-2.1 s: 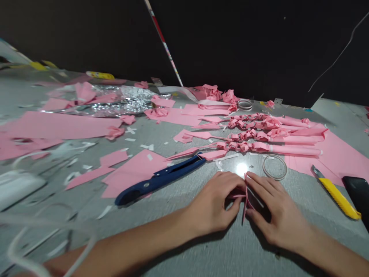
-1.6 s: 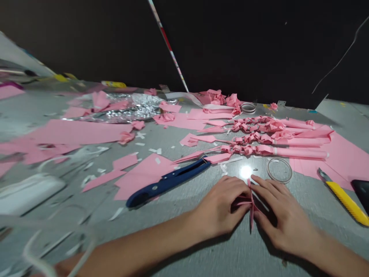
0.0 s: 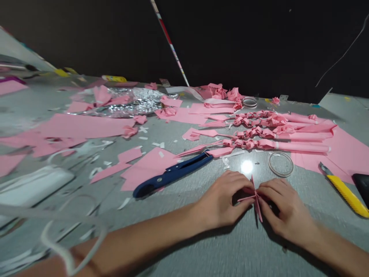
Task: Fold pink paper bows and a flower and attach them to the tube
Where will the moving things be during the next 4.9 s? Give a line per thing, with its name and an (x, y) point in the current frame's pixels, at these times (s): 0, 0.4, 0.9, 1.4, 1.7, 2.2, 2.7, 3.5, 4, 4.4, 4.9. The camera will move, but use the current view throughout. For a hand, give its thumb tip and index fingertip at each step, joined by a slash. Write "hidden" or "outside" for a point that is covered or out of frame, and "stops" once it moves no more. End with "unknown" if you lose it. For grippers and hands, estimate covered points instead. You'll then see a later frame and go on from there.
left hand: (255, 199)/(255, 196) (253, 198)/(256, 199) (254, 200)/(256, 201) (253, 199)/(256, 201) (255, 200)/(260, 197) (252, 194)/(256, 194) (252, 196)/(257, 195) (252, 198)/(258, 197) (253, 200)/(260, 199) stops
right hand: (260, 198)/(251, 198) (259, 200)/(253, 199) (259, 203)/(254, 203) (260, 202)/(254, 205) (256, 206)/(252, 203) (264, 201)/(261, 195) (262, 205)/(256, 199) (263, 201)/(254, 198) (262, 199)/(255, 198) (262, 200)/(255, 200) (262, 202)/(254, 201)

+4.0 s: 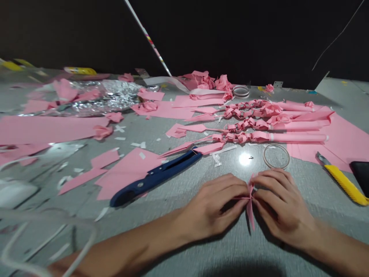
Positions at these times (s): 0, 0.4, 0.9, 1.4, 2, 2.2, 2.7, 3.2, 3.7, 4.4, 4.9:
right hand: (257, 197)/(249, 196) (257, 199)/(249, 199) (257, 201)/(248, 201) (256, 200)/(250, 195) (257, 202)/(250, 204) (260, 199)/(251, 202) (255, 201)/(248, 200) (256, 199)/(248, 201) (258, 198)/(247, 199) (258, 198)/(249, 203) (256, 200)/(248, 205)

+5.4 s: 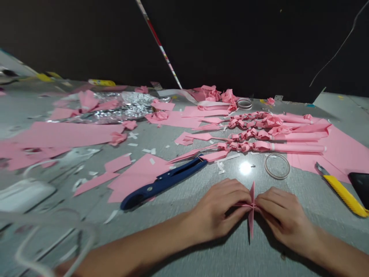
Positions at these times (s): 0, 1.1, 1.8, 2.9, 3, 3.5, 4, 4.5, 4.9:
folded pink paper flower: (252, 207) (255, 198) (250, 207) (248, 214) (249, 214) (251, 210) (251, 206) (255, 213) (255, 213)
left hand: (252, 206)/(254, 206) (253, 209)/(240, 189) (252, 197)/(248, 192) (254, 205)/(253, 200) (254, 205)/(253, 200) (252, 201)/(250, 198) (251, 198)/(252, 195) (249, 233)/(258, 231) (251, 235)/(261, 226)
right hand: (258, 208)/(252, 214) (261, 201)/(251, 198) (258, 209)/(246, 206) (264, 197)/(262, 209) (264, 198)/(263, 210) (259, 199)/(257, 200) (261, 204)/(256, 192) (260, 222)/(251, 208) (263, 223)/(252, 213)

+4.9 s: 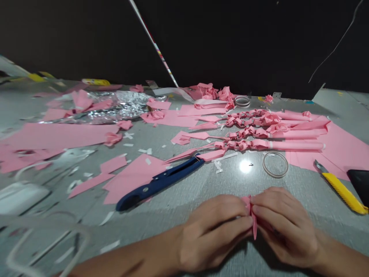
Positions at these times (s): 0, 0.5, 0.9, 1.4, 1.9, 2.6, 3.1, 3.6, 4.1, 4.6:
folded pink paper flower: (252, 213) (251, 213) (253, 220) (255, 228) (258, 226) (262, 231) (260, 226) (259, 223) (260, 228) (261, 225)
left hand: (247, 235)/(257, 227) (248, 235)/(255, 228) (255, 218)/(251, 218) (257, 213)/(256, 218) (258, 211)/(252, 219) (259, 216)/(254, 224) (258, 214)/(255, 219) (260, 218)/(254, 216) (258, 217)/(255, 220) (259, 217)/(256, 224)
right hand: (260, 222)/(248, 213) (262, 222)/(247, 215) (249, 221)/(252, 218) (252, 224)/(257, 214) (254, 224)/(256, 214) (255, 219)/(252, 204) (249, 227)/(243, 196) (249, 225)/(243, 196) (252, 225)/(244, 196) (252, 238)/(238, 190)

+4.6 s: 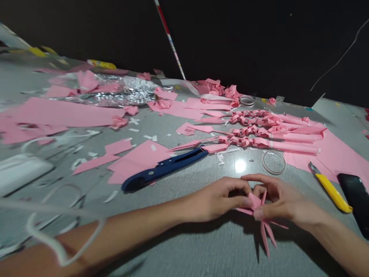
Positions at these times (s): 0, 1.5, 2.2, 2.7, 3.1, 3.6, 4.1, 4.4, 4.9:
folded pink paper flower: (259, 212) (252, 207) (253, 202) (252, 203) (251, 202) (250, 201) (250, 204) (250, 191) (249, 193)
left hand: (257, 205)/(253, 212) (254, 197)/(255, 201) (254, 196)/(255, 197) (252, 196)/(256, 197) (256, 196)/(253, 199) (253, 194)/(252, 197) (248, 192)/(250, 195) (249, 185)/(244, 186) (248, 190)/(250, 191)
right hand: (251, 221)/(239, 182) (247, 207)/(253, 201) (249, 202)/(257, 197) (248, 203)/(254, 200) (247, 203)/(253, 199) (245, 199)/(251, 196) (247, 195)/(250, 193) (253, 187)/(253, 183) (251, 190)/(247, 187)

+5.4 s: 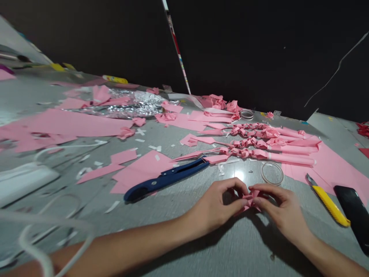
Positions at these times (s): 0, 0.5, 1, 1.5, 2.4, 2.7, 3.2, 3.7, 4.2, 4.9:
folded pink paper flower: (250, 200) (248, 201) (255, 213) (255, 214) (254, 215) (255, 215) (255, 216) (255, 219) (254, 221) (253, 222)
left hand: (252, 202)/(249, 201) (248, 208)/(252, 200) (244, 223)/(255, 227) (244, 229)/(256, 226) (243, 226)/(254, 228) (243, 226)/(252, 228) (245, 226)/(254, 227) (238, 232)/(248, 233) (242, 234)/(247, 239) (243, 231)/(250, 238)
right hand: (252, 198)/(248, 193) (259, 207)/(251, 198) (265, 224)/(252, 226) (269, 228)/(253, 229) (266, 228)/(253, 230) (265, 227)/(254, 231) (266, 225)/(255, 229) (269, 233)/(255, 237) (268, 240)/(258, 248) (264, 242)/(251, 245)

